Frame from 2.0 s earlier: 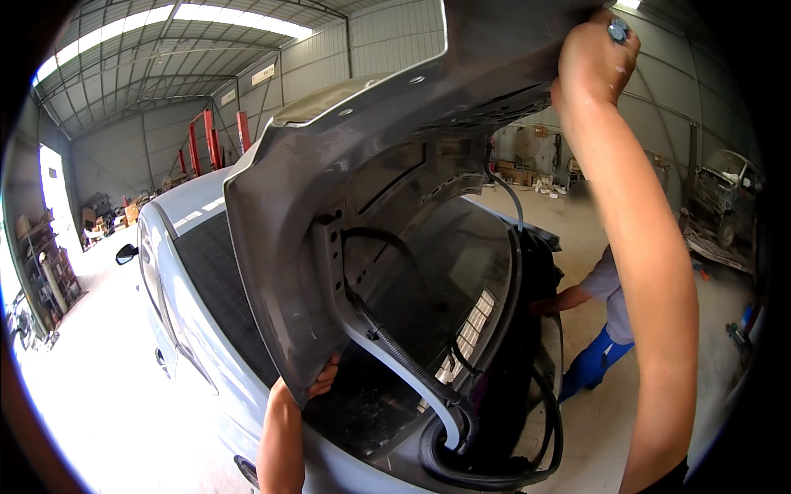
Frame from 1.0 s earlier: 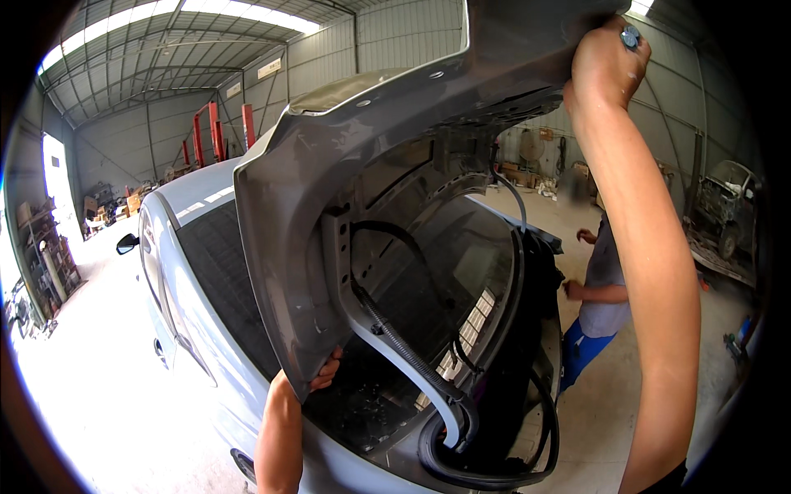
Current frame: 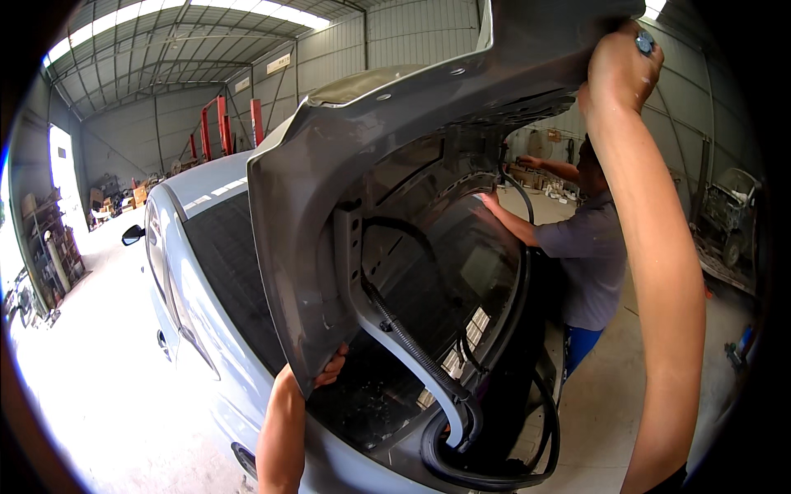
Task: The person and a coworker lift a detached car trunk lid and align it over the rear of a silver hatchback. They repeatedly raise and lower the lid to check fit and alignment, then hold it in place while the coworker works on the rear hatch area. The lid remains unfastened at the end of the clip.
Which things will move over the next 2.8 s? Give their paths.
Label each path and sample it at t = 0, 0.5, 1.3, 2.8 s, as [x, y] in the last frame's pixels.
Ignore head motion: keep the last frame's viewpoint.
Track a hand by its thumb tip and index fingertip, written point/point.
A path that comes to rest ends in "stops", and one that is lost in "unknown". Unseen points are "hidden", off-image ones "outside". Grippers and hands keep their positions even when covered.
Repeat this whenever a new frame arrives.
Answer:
gray car trunk lid: [399, 158] [399, 160] [401, 154] [456, 132]
pair of silver bolts: [644, 43] [644, 42] [641, 41] [620, 42]

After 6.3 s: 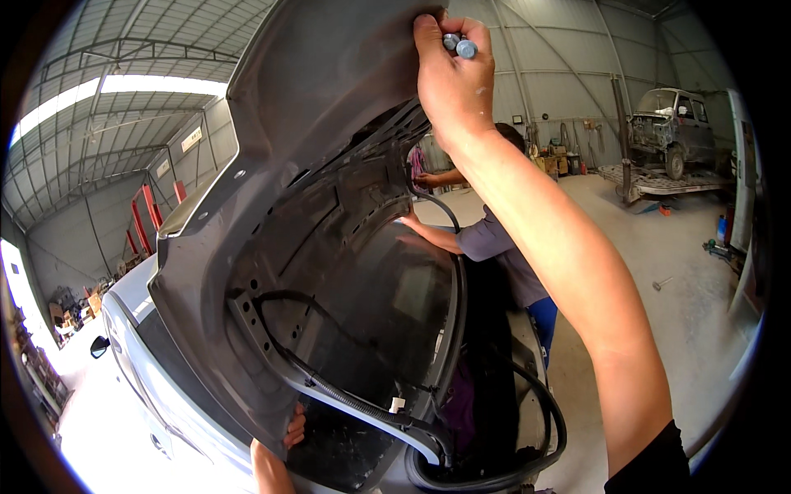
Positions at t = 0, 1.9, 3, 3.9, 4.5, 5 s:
gray car trunk lid: [309, 210] [260, 266] [271, 244] [269, 247] [282, 231] [268, 232]
pair of silver bolts: [460, 46] hidden [490, 44] [511, 30] [520, 33] [486, 49]
left hand: [282, 399]/[297, 414] [291, 403]/[305, 408] [294, 402]/[314, 404] [302, 402]/[315, 402] [295, 394]/[316, 405] [291, 402]/[308, 410]
right hand: [418, 24]/[435, 32] [450, 15]/[458, 0] [444, 16]/[458, 22] [462, 9]/[467, 5] [468, 15]/[477, 12] [444, 15]/[455, 29]

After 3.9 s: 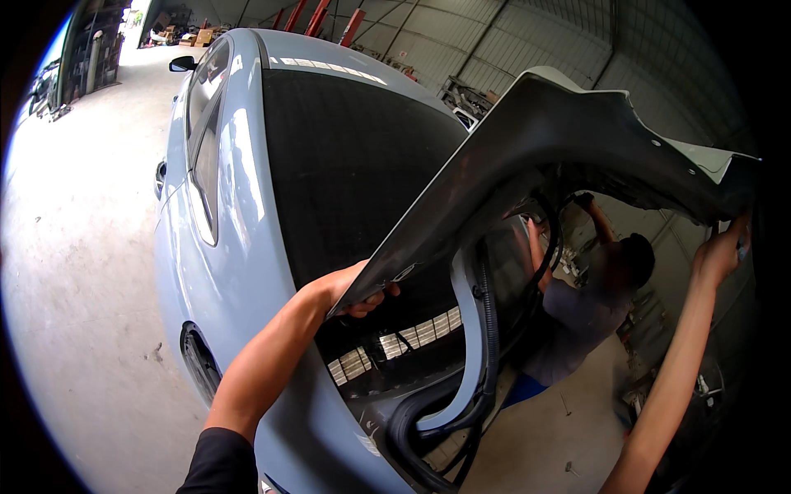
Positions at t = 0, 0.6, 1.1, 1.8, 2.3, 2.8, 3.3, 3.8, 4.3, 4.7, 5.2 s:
gray car trunk lid: [544, 161] [567, 167] [580, 163] [586, 164] [581, 163] [580, 166] [581, 167] [579, 166] [579, 169] [583, 173] [584, 182]
pair of silver bolts: [743, 251] [743, 258] [734, 248] [734, 248] [734, 249] [736, 249] [736, 250] [735, 251] [735, 259] [733, 269] [728, 289]
left hand: [394, 283]/[395, 292] [397, 271]/[394, 294] [381, 273]/[382, 292] [377, 270]/[379, 292] [376, 267]/[378, 290] [378, 270]/[380, 291] [377, 265]/[379, 291] [373, 263]/[376, 291] [373, 261]/[376, 288] [372, 259]/[375, 286] [372, 256]/[373, 280]
right hand: [743, 212]/[743, 208] [742, 217]/[741, 217] [743, 213]/[735, 217] [743, 214]/[734, 219] [742, 215]/[735, 220] [744, 216]/[736, 219] [745, 216]/[736, 221] [744, 216]/[736, 221] [744, 224]/[735, 227] [744, 234]/[736, 238] [742, 256]/[733, 258]

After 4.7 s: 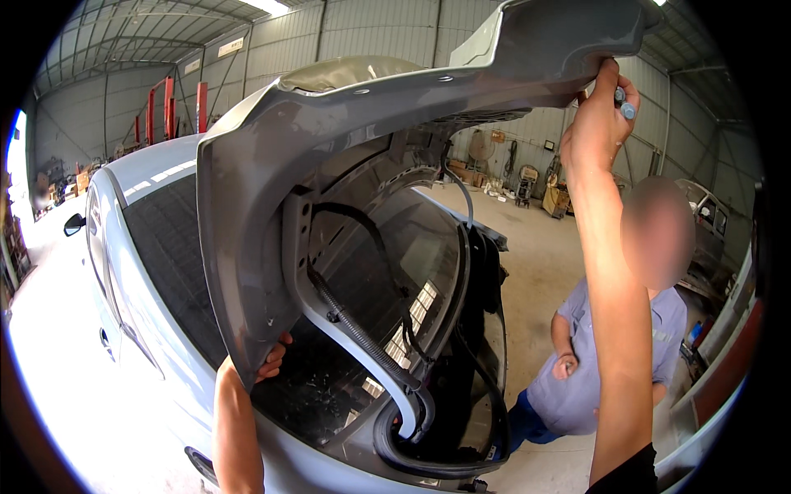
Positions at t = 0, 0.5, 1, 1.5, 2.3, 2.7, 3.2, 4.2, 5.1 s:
gray car trunk lid: [361, 146] [362, 153] [365, 152] [358, 152] [358, 150] [358, 147] [359, 153] [381, 146] [328, 155]
pair of silver bolts: [624, 104] [632, 128] [634, 131] [628, 135] [631, 140] [636, 124] hidden hidden hidden
left hand: [267, 324]/[287, 343] [266, 322]/[282, 339] [269, 320]/[282, 337] [261, 319]/[277, 336] [261, 322]/[275, 337] [254, 319]/[276, 336] [265, 322]/[279, 336] [272, 324]/[287, 334] [249, 323]/[267, 338]
right hand: [612, 60]/[606, 72] [625, 83]/[617, 93] [623, 95]/[622, 101] [627, 100]/[622, 97] [631, 110]/[633, 94] [623, 107]/[644, 99] [614, 121]/[624, 114] [513, 392]/[503, 384] [481, 420]/[475, 409]

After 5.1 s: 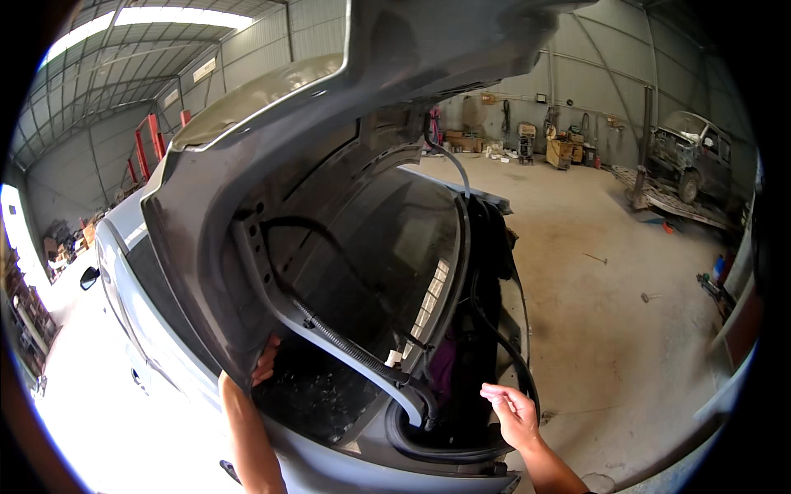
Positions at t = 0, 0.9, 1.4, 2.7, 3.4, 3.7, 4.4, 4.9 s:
gray car trunk lid: [315, 154] [375, 114] [350, 119] [290, 123] [290, 123] [290, 123] [294, 116] [241, 126]
left hand: [256, 334]/[275, 344] [297, 327]/[292, 303] outside [135, 174]/[141, 195] [568, 223]/[567, 219] [552, 113]/[561, 93] [488, 63]/[514, 40] [487, 67]/[509, 41]
right hand: [495, 397]/[489, 387] [526, 392]/[511, 389] [567, 381]/[554, 373] [651, 393]/[644, 398] [630, 282]/[625, 289] [592, 243]/[587, 250] [463, 172]/[451, 184] [415, 172]/[398, 173]

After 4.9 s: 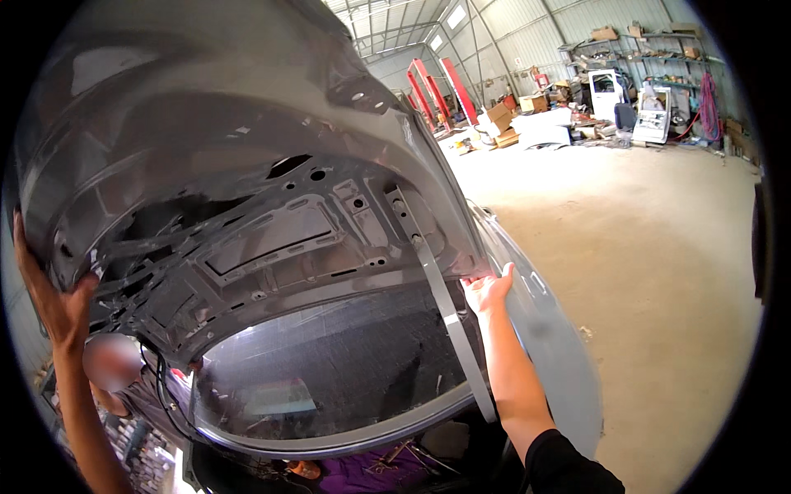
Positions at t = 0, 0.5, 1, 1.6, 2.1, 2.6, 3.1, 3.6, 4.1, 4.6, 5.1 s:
gray car trunk lid: [247, 204] [241, 208] [235, 211] [232, 211] [235, 211] [231, 212] [239, 207] [234, 219] stops
left hand: [87, 269]/[25, 220] [64, 267]/[17, 241] [58, 273]/[14, 246] [59, 267]/[13, 240] [49, 271]/[14, 249] [43, 275]/[12, 255] unknown
right hand: [513, 263]/[479, 257] [492, 253]/[470, 238] [490, 254]/[468, 239] [491, 253]/[471, 239] [487, 254]/[466, 241] stops

